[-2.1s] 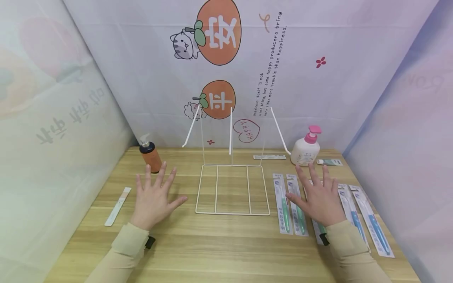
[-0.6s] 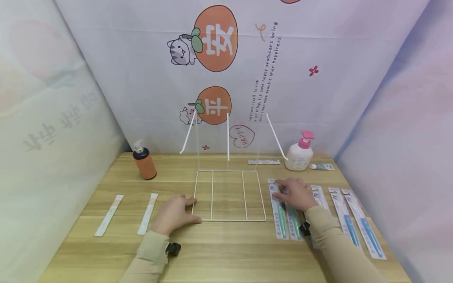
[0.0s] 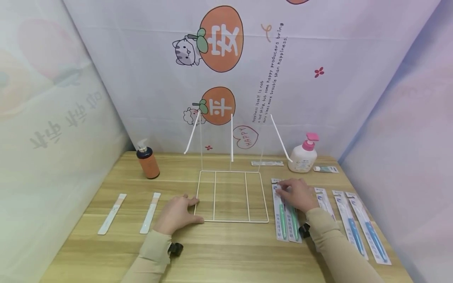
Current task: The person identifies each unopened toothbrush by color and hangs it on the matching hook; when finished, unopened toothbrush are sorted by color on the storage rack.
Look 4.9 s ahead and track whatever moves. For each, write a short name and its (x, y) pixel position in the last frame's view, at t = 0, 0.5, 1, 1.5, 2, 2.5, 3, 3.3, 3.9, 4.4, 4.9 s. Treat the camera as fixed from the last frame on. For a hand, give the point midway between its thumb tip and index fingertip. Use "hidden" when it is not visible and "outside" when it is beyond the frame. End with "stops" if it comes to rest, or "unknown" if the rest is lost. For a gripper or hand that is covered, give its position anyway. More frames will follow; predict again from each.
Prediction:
packaged green toothbrush: (280, 210) (281, 202) (270, 190) (247, 190) (232, 188) (232, 169) (230, 150) (229, 144) (229, 143) (230, 139) (229, 139)
right hand: (281, 188) (283, 178) (276, 173) (256, 178) (235, 176) (238, 156) (236, 137) (234, 131) (235, 129) (237, 130) (260, 146)

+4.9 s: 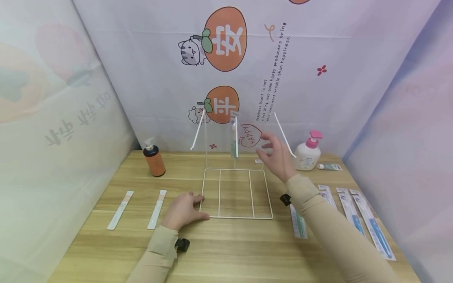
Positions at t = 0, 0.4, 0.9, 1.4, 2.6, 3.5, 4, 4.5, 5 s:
packaged green toothbrush: (299, 221) (299, 221) (299, 221) (299, 207) (302, 197) (259, 190) (236, 187) (236, 164) (234, 153)
right hand: (264, 143) (296, 163) (299, 185) (298, 188) (300, 173) (260, 174) (241, 172) (241, 152) (241, 139)

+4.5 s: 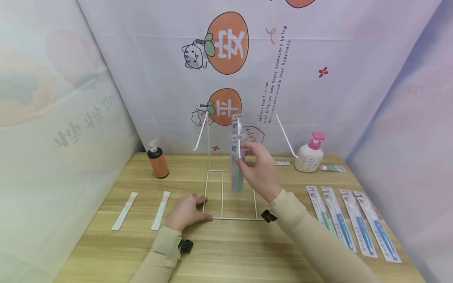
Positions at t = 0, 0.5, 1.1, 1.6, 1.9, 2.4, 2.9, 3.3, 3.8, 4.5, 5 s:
packaged green toothbrush: (238, 164) (235, 153) (236, 150) (240, 147) (244, 146) stops
packaged green toothbrush: (321, 214) (321, 214) (321, 214) (321, 214) (321, 214) (321, 214) (321, 214) (321, 214) (328, 215) (329, 218) (328, 212)
right hand: (243, 153) (243, 140) (243, 138) (243, 139) (256, 146) (303, 165) (325, 188) (319, 192) (319, 195) (321, 196) (321, 187)

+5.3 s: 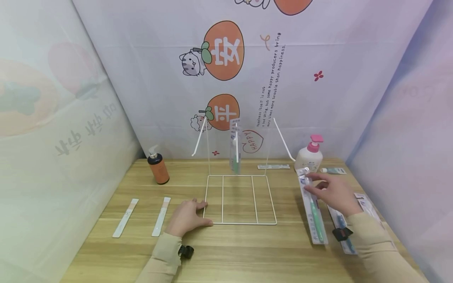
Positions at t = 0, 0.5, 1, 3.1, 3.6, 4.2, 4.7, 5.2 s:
packaged green toothbrush: (312, 207) (265, 197) (239, 193) (233, 158) stops
right hand: (309, 183) (268, 179) (246, 179) (242, 152) (260, 159) (322, 173) (339, 190) (335, 201)

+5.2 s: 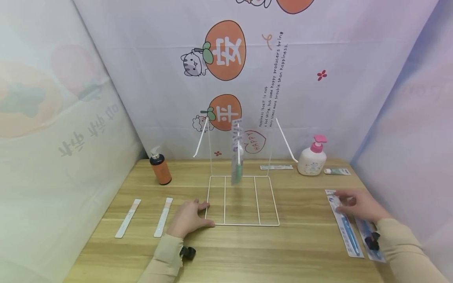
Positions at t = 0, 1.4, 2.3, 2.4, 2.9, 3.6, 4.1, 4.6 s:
packaged blue toothbrush: (344, 223) (330, 201) (302, 197) (300, 197) (291, 186) (278, 158) (275, 148) (273, 144)
right hand: (339, 202) (334, 177) (313, 178) (310, 178) (298, 170) (287, 145) (282, 134) (281, 133)

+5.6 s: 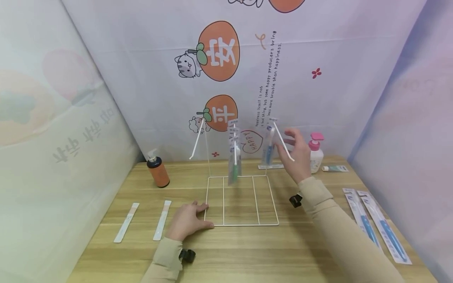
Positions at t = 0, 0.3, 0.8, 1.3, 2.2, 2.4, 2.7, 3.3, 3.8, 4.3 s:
packaged blue toothbrush: (363, 221) (363, 221) (363, 221) (361, 221) (359, 220) (359, 221) (359, 222) (355, 218) (334, 195) (305, 195)
right hand: (286, 138) (304, 146) (347, 178) (359, 196) (359, 198) (357, 198) (357, 198) (352, 191) (333, 170) (308, 177)

